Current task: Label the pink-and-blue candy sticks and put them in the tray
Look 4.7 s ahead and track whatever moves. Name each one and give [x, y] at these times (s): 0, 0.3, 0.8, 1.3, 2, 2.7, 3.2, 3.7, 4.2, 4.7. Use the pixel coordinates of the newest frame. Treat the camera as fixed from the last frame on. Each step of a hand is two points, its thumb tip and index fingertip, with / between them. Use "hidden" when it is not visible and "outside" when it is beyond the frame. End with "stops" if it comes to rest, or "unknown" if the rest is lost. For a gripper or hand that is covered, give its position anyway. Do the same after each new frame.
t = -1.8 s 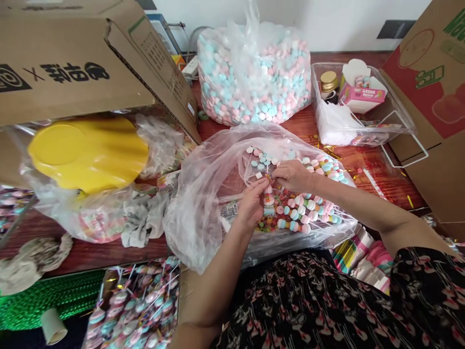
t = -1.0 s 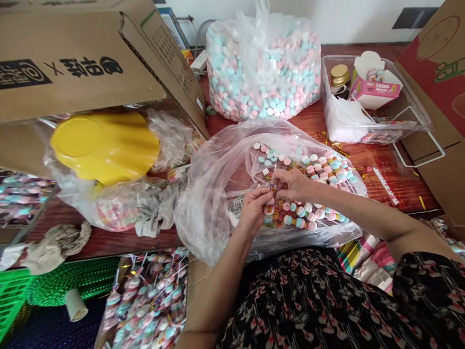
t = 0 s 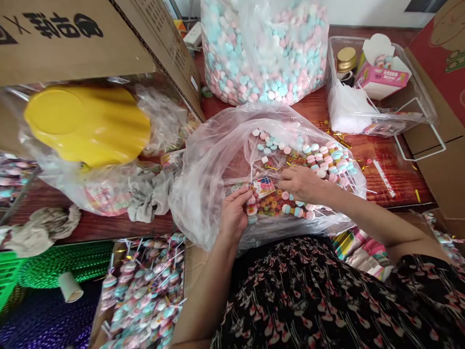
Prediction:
wrapped pink-and-blue candy stick: [251, 205] [244, 206] [248, 210] [259, 206] [268, 207] [269, 239] [272, 187] [234, 236] [216, 244] hidden
clear printed candy wrapper: [247, 190] [247, 190] [247, 190] [247, 190] [247, 190] [247, 190] [247, 190] [247, 190] [247, 190] [258, 186]
gold twist tie: hidden hidden [261, 182] [262, 192] [272, 201] hidden hidden hidden hidden hidden
left hand: [255, 192]/[252, 190] [243, 194]/[241, 193] [251, 195]/[250, 194] [262, 196]/[262, 195] [270, 205]/[270, 215] [281, 245]/[277, 242] [283, 218]/[280, 212] unknown
right hand: [283, 184]/[281, 188] [270, 185]/[271, 185] [266, 186]/[261, 187] [266, 193]/[259, 195] [270, 207]/[274, 208] [285, 239]/[285, 235] [276, 182]/[273, 188] [256, 218]/[260, 212] [223, 239]/[227, 244] [274, 219]/[269, 222]

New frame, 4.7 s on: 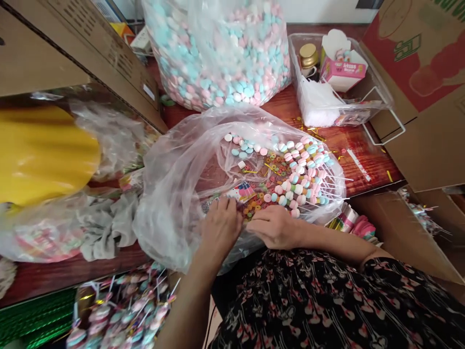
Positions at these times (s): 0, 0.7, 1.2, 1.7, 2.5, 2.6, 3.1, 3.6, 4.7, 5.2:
pink-and-blue candy stick: hidden [301, 187] [298, 187] [277, 192] [263, 191] [263, 189] [261, 192] [262, 191] [254, 187] [253, 197]
left hand: [234, 217]/[233, 208] [236, 203]/[236, 200] [234, 205]/[236, 203] [234, 205]/[234, 203] [231, 205]/[237, 202] [231, 206]/[237, 202] [231, 207]/[238, 201] [229, 211]/[242, 204] [230, 205]/[230, 207] [233, 207]/[234, 208]
right hand: [257, 227]/[253, 231] [319, 196]/[316, 197] [321, 197]/[318, 195] [302, 193]/[299, 193] [280, 183]/[279, 186] [280, 181]/[279, 185] [283, 183]/[281, 188] [282, 182]/[281, 187] [281, 181]/[280, 184] [273, 186]/[273, 190]

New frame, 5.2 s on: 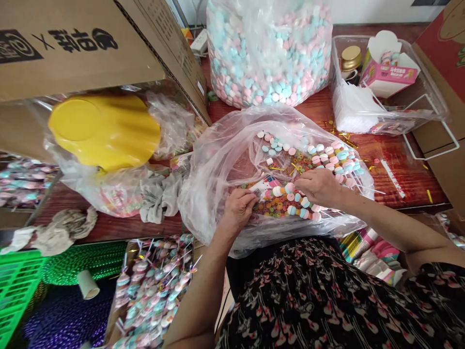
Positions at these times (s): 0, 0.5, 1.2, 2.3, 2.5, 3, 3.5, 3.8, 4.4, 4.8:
pink-and-blue candy stick: [277, 192] [272, 193] [287, 202] [288, 204] [288, 208] [286, 210] [280, 202] [281, 205] [286, 215] [288, 217]
clear printed candy wrapper: [259, 194] [259, 196] [273, 207] [279, 213] [279, 216] [275, 210] [272, 205] [275, 207] [281, 220] [283, 222]
left hand: [258, 198]/[258, 199] [265, 203]/[264, 190] [288, 215]/[279, 209] [296, 228]/[290, 213] [299, 234]/[292, 217] [305, 228]/[301, 209] [285, 211]/[276, 211] [289, 209]/[278, 210] [294, 241]/[290, 229] [290, 247]/[283, 235]
right hand: [299, 185]/[298, 188] [295, 188]/[292, 189] [307, 196]/[308, 194] [301, 194]/[303, 195] [302, 200]/[304, 200] [290, 217]/[292, 213] [296, 197]/[298, 198] [294, 200]/[297, 201] [295, 200]/[300, 202] [299, 200]/[305, 203]

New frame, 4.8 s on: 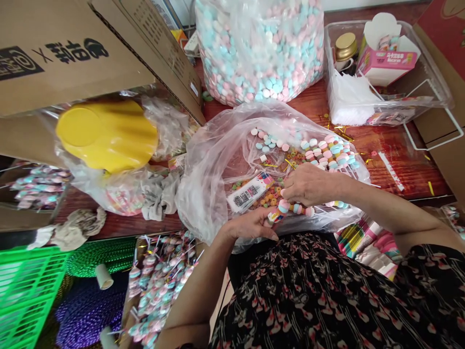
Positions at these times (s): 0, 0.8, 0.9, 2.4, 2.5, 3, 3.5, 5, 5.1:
left hand: [280, 241]/[274, 230] [282, 248]/[274, 232] [279, 250]/[273, 233] [289, 226]/[279, 218] [287, 231]/[277, 222] [287, 247]/[273, 231] [274, 258]/[274, 239] [293, 224]/[285, 214] [291, 223]/[285, 214]
right hand: [288, 196]/[295, 199] [288, 203]/[292, 203] [284, 205]/[289, 204] [280, 204]/[286, 203] [282, 203]/[287, 202] [285, 208]/[287, 206] [287, 212]/[289, 210] [287, 204]/[291, 204] [288, 200]/[291, 201]

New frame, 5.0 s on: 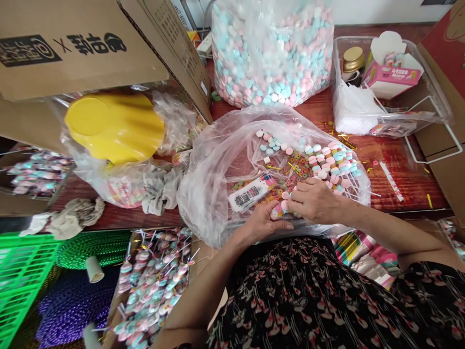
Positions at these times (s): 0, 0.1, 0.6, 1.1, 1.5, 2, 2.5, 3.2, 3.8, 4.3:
pink-and-blue candy stick: [279, 210] [280, 209] [281, 219] [279, 210] [279, 209] [274, 209] [272, 212] [277, 219] [273, 207] [265, 207]
clear printed candy wrapper: [277, 212] [278, 212] [279, 223] [278, 211] [278, 210] [274, 209] [272, 212] [277, 219] [273, 207] [265, 207]
left hand: [294, 227]/[286, 216] [292, 226]/[286, 217] [278, 241]/[289, 236] [296, 223]/[286, 217] [294, 219]/[286, 214] [293, 221]/[286, 215] [290, 224]/[282, 216] [291, 242]/[276, 232] [275, 203]/[277, 211] [255, 198]/[265, 190]
right hand: [289, 207]/[293, 207] [291, 202]/[294, 204] [296, 213]/[301, 215] [290, 209]/[292, 208] [288, 210]/[290, 210] [290, 193]/[290, 198] [288, 193]/[291, 197] [288, 203]/[292, 209] [283, 189]/[287, 195] [267, 195]/[269, 205]

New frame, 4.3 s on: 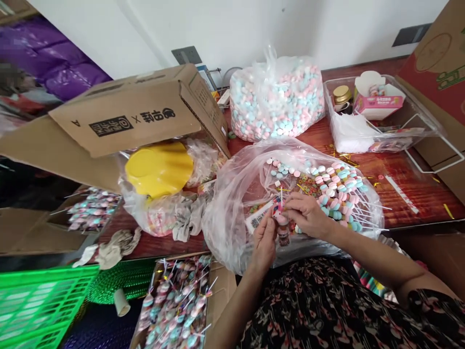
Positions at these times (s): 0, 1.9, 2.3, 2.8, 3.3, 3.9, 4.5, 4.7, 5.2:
pink-and-blue candy stick: [282, 225] [279, 229] [265, 232] [273, 219] [277, 232] [278, 225] [281, 232] [276, 252] [276, 259]
clear printed candy wrapper: [282, 225] [279, 229] [265, 232] [273, 219] [277, 232] [278, 225] [281, 232] [276, 252] [276, 259]
gold twist tie: hidden hidden hidden [275, 202] [280, 214] [281, 215] [287, 223] hidden hidden
left hand: [273, 217]/[280, 210] [284, 229]/[282, 236] [268, 218]/[269, 220] [277, 208]/[278, 206] [282, 218]/[283, 218] [278, 214]/[279, 223] [288, 226]/[287, 236] [289, 247]/[288, 253] [284, 266]/[284, 259]

